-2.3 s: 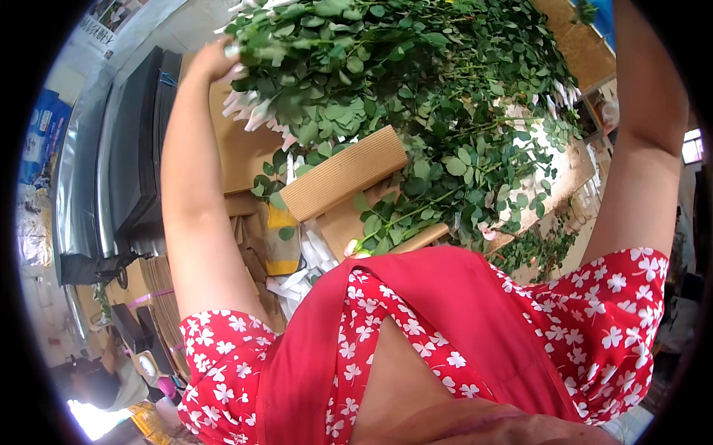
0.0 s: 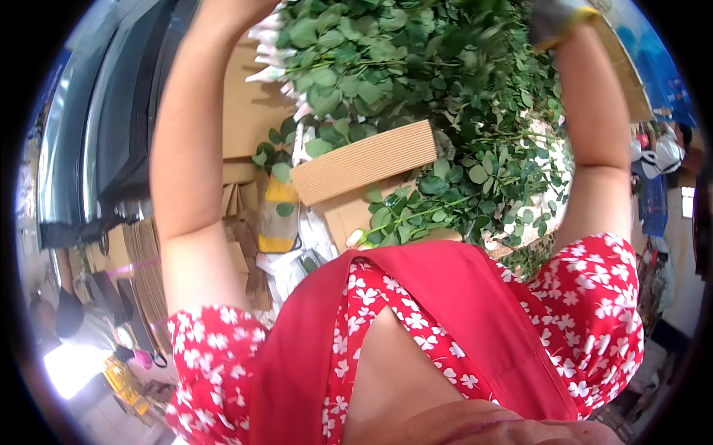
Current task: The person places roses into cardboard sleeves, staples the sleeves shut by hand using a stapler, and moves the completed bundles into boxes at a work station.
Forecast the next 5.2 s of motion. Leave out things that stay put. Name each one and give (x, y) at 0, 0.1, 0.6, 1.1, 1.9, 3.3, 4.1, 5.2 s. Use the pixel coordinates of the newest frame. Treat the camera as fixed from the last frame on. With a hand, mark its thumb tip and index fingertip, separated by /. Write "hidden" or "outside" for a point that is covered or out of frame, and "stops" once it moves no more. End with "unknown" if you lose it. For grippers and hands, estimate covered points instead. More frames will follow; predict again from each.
bunch of pink roses: (479, 28) (551, 40) (589, 39) (628, 43) (586, 49) (438, 12) (448, 20) (377, 173)
left hand: outside (276, 38)/(268, 29) (277, 37)/(276, 18) (291, 57)/(299, 43) (295, 30)/(284, 17) outside outside (289, 161)/(318, 159)
right hand: outside outside outside outside outside outside outside (403, 155)/(369, 141)

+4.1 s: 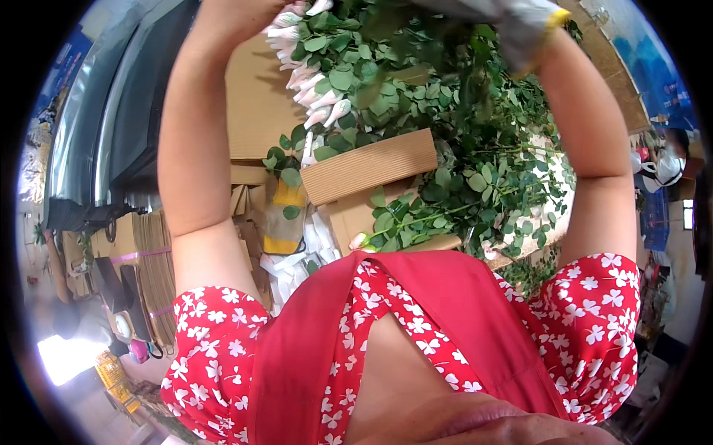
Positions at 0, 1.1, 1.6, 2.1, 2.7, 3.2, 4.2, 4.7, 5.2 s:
bunch of pink roses: (446, 33) (381, 172) (458, 147) (387, 210) (382, 211) (383, 222) (379, 225) (371, 223) (373, 209)
handful of white foam nets: hidden (358, 184) (238, 241) hidden hidden hidden hidden hidden hidden
left hand: outside (301, 155)/(328, 156) (240, 263)/(239, 247) (377, 252)/(374, 229) (372, 246)/(374, 224) (363, 232)/(364, 218) (368, 229)/(364, 203) (354, 233)/(349, 212) (372, 241)/(367, 216)
right hand: outside (406, 158)/(375, 143) (424, 128)/(400, 92) (407, 217)/(394, 199) (382, 207)/(388, 197) (380, 206)/(380, 195) (381, 199)/(378, 192) (381, 208)/(377, 196) (384, 246)/(389, 235)

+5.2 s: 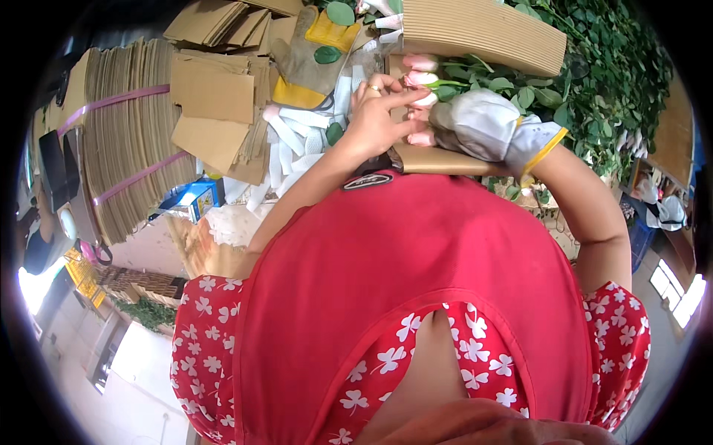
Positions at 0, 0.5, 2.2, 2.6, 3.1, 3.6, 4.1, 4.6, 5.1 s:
corrugated cardboard sleeve: (479, 42) (479, 42) (467, 45) (470, 45) (455, 81) (453, 62) (487, 53) stops
small cardboard divider: hidden hidden hidden hidden (481, 24) (531, 142) (451, 113) (441, 96) (442, 105)
left hand: (417, 126)/(422, 94) (421, 128)/(422, 95) (398, 86)/(397, 62) (414, 66)/(410, 55) (396, 46)/(391, 41) (393, 41)/(380, 41) (410, 107)/(398, 88) (397, 139)/(428, 107) (397, 139)/(409, 132)
right hand: (443, 137)/(449, 126) (439, 138)/(450, 131) (445, 105)/(423, 63) (418, 103)/(400, 82) (498, 71)/(470, 36) (526, 126)/(512, 98) (452, 94)/(460, 110) (460, 135)/(455, 122) (572, 36)/(565, 21)

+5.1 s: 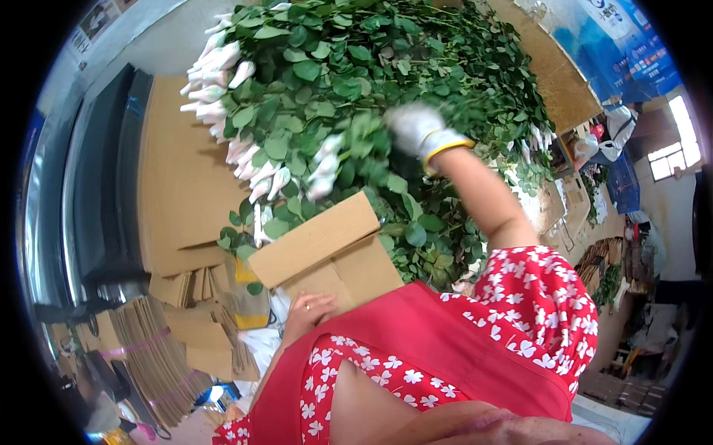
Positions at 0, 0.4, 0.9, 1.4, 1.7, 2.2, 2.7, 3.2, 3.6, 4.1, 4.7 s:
corrugated cardboard sleeve: (323, 254) (323, 254) (323, 254) (333, 272) (330, 276) (341, 349) stops
bunch of pink roses: (359, 154) (345, 171) (328, 193) (313, 214) (324, 199) (351, 61) (273, 230) (323, 229) (290, 250) (297, 274) (289, 284)
left hand: (330, 316)/(334, 308) (331, 306)/(336, 301) (335, 311)/(336, 288) (327, 287)/(306, 261) (329, 289)/(311, 263) (277, 262)/(287, 213) (178, 269)/(225, 210) (197, 255)/(220, 208) (265, 304)/(261, 228) (222, 236)/(237, 218) (209, 289)/(248, 245)
right hand: (410, 131)/(399, 121) outside (330, 10)/(336, 1) (366, 190)/(359, 182) (390, 172)/(378, 162) (417, 88)/(420, 61) (299, 225)/(268, 186) (337, 230)/(333, 181) (309, 231)/(271, 207) (320, 271)/(266, 245) (304, 260)/(257, 249)

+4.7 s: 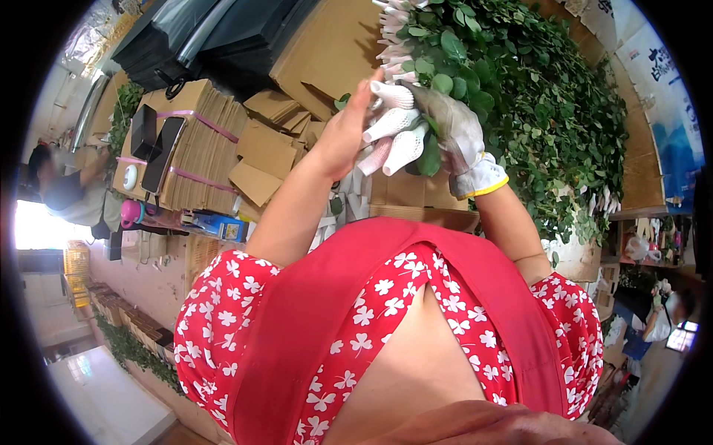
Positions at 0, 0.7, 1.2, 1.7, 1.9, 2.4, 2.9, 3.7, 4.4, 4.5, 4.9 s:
bunch of pink roses: (410, 125) (430, 99) (425, 105) (432, 99) (433, 109) (615, 160) (427, 177) (422, 177) (422, 179) (420, 179) (426, 180)
white foam bud nets: (390, 109) (305, 168) hidden hidden hidden hidden hidden hidden hidden hidden hidden
white foam bud nets: hidden (410, 107) (422, 116) (411, 168) (414, 201) hidden hidden hidden hidden hidden hidden
left hand: (364, 77)/(398, 85) (310, 160)/(305, 133) (416, 139)/(418, 128) (423, 132)/(391, 118) (419, 165)/(403, 150) (360, 193)/(361, 188) (382, 189)/(404, 183) (385, 200)/(411, 203) (397, 202)/(408, 191) (396, 207)/(407, 192) (396, 211)/(407, 189)
right hand: (428, 120)/(408, 86) (433, 99)/(434, 66) (421, 110)/(418, 78) (440, 85)/(415, 69) (428, 108)/(430, 77) (536, 154)/(555, 113) (446, 195)/(450, 184) (425, 190)/(425, 180) (424, 208)/(424, 204) (430, 187)/(430, 181) (470, 149)/(477, 141)

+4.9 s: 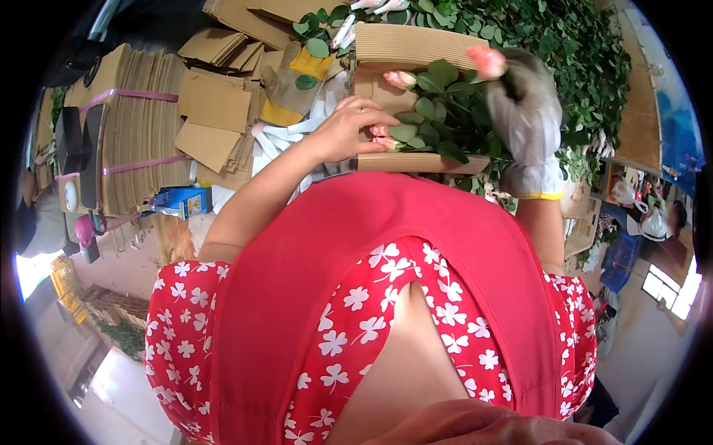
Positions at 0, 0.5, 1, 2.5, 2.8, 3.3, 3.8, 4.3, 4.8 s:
bunch of pink roses: (421, 113) (409, 114) (403, 126) (401, 121) (406, 121) (400, 123) (400, 120) (398, 125) (397, 129)
single rose with foam net: hidden hidden hidden hidden hidden outside outside (422, 55) (409, 95)
left hand: (383, 148)/(394, 122) (381, 149)/(392, 123) (383, 147)/(387, 132) (373, 117)/(377, 95) (374, 125)/(379, 100) (362, 131)/(369, 105) (364, 123)/(373, 97) (376, 121)/(376, 93) (374, 111)/(380, 86)
right hand: (482, 82)/(491, 73) (424, 106)/(424, 96) (417, 114)/(407, 97) (493, 102)/(501, 89) (472, 6)/outside outside (492, 16)/(484, 12) (545, 107)/(539, 86) (437, 102)/(435, 96)

